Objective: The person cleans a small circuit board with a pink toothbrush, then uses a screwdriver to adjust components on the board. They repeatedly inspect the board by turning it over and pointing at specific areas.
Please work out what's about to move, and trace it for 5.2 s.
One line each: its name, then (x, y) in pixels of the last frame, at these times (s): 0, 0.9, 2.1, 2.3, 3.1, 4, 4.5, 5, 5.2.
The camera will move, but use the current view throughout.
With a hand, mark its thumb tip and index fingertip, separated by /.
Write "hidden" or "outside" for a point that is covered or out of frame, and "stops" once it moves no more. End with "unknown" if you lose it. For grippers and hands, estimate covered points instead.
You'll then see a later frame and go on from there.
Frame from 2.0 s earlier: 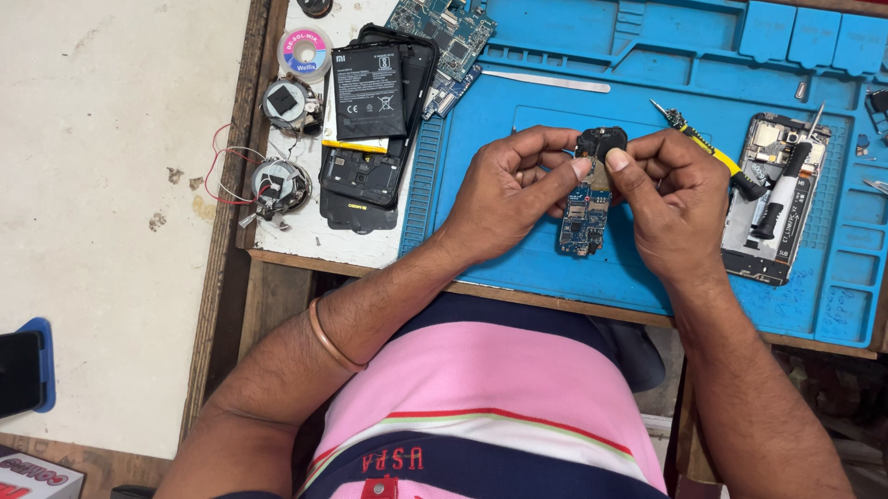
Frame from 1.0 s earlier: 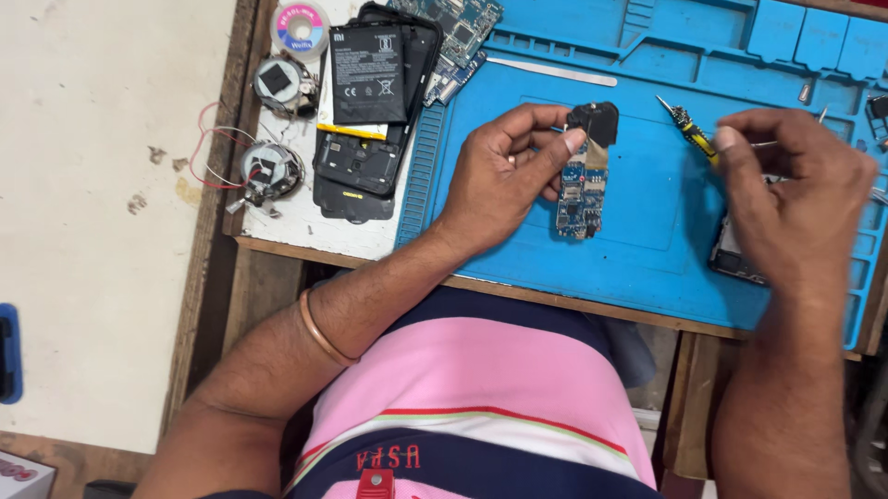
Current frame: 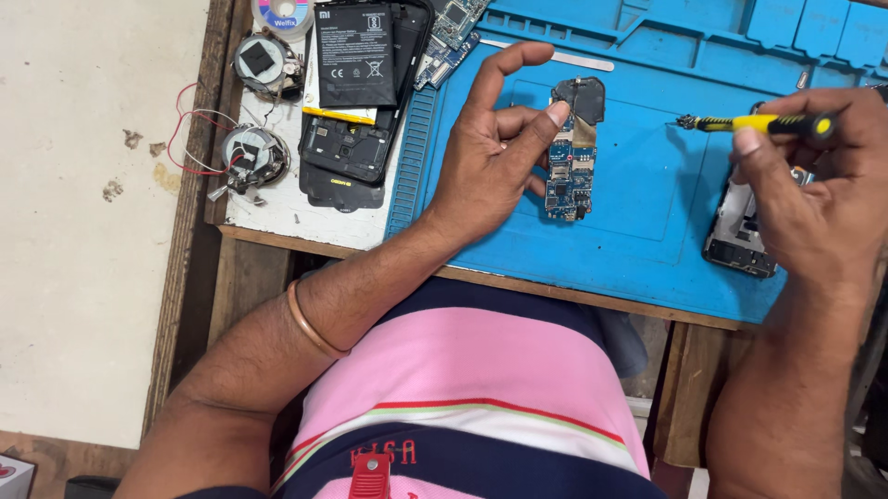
small blue circuit board with black end: (573, 150) (578, 164) (587, 161) (587, 162) (589, 159) (584, 150) (582, 148) (581, 154) (580, 155)
yellow and black screwdriver: (756, 123) (706, 203) (696, 207) (686, 206) (701, 199) (703, 208) (709, 212) stops
left hand: (556, 119)/(544, 57) (573, 136)/(599, 120) (575, 156)/(598, 127) (577, 154)/(601, 126) (574, 151)/(595, 126) (568, 143)/(584, 122) stops
right hand: (745, 134)/(774, 124) (685, 193)/(692, 190) (670, 197)/(676, 196) (660, 198)/(664, 198) (679, 185)/(683, 191) (679, 199)/(682, 202) (680, 203)/(685, 206) (687, 199)/(692, 201) (688, 202)/(691, 205)

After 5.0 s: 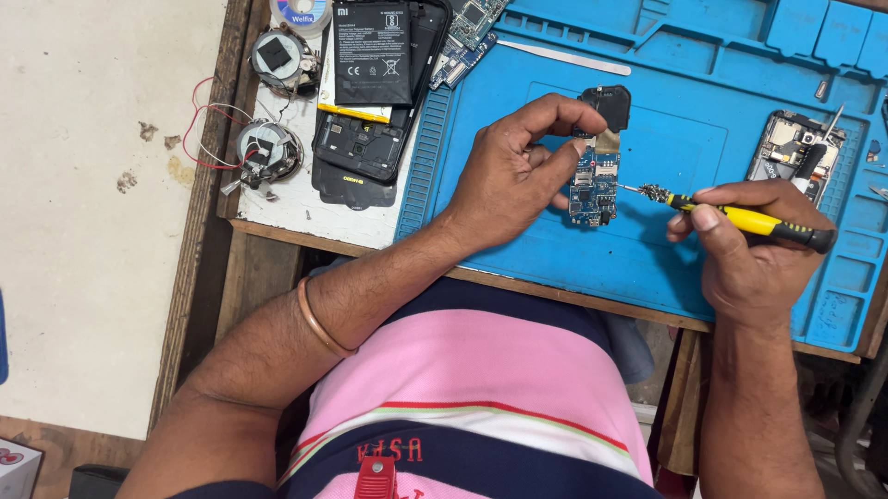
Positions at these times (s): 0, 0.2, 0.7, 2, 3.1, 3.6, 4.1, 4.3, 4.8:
yellow and black screwdriver: (730, 215) (731, 222) (727, 218) (682, 232) (667, 245) (690, 247) (688, 248) (704, 246) (698, 244)
right hand: (702, 208)/(707, 210) (704, 211)/(706, 213) (704, 211)/(707, 213) (656, 220)/(662, 211) (636, 232)/(644, 222) (658, 229)/(667, 230) (656, 230)/(664, 232) (668, 221)/(677, 224) (664, 221)/(671, 222)

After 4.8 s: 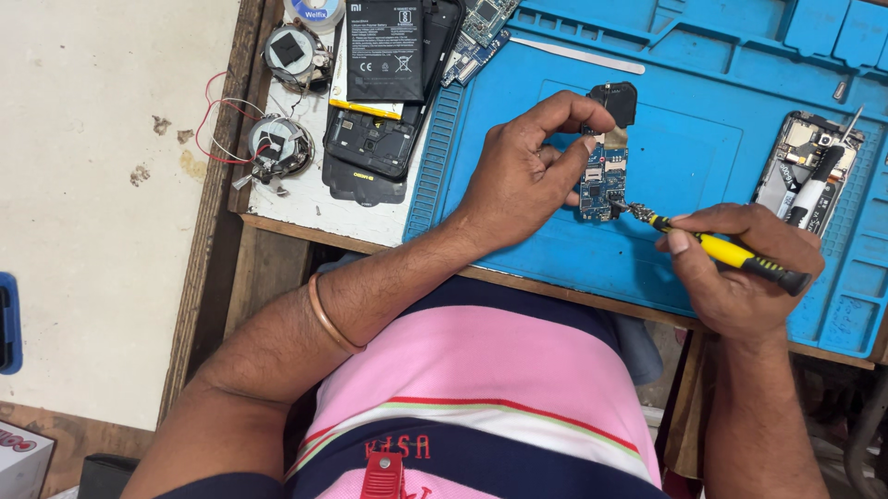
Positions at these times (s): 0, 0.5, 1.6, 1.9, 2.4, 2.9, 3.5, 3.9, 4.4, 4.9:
small blue circuit board with black end: (606, 152) (606, 150) (559, 232) (574, 206) (607, 154) (609, 157) (630, 199) (632, 200) (626, 197) (638, 209)
yellow and black screwdriver: (709, 244) (697, 249) (647, 301) (690, 258) (732, 235) (704, 222) (681, 222) (679, 220) (673, 222) (695, 216)
left hand: (591, 143)/(609, 125) (590, 142)/(608, 121) (548, 219)/(557, 205) (567, 193)/(574, 174) (598, 153)/(609, 127) (598, 156)/(610, 113) (623, 196)/(643, 110) (623, 201)/(641, 115) (620, 170)/(642, 137) (630, 184)/(646, 167)
right hand: (675, 221)/(682, 221) (662, 231)/(675, 229) (621, 295)/(621, 286) (666, 252)/(671, 237) (701, 223)/(703, 216) (676, 212)/(675, 200) (658, 218)/(648, 208) (654, 218)/(647, 212) (647, 218)/(642, 213) (665, 203)/(650, 201)

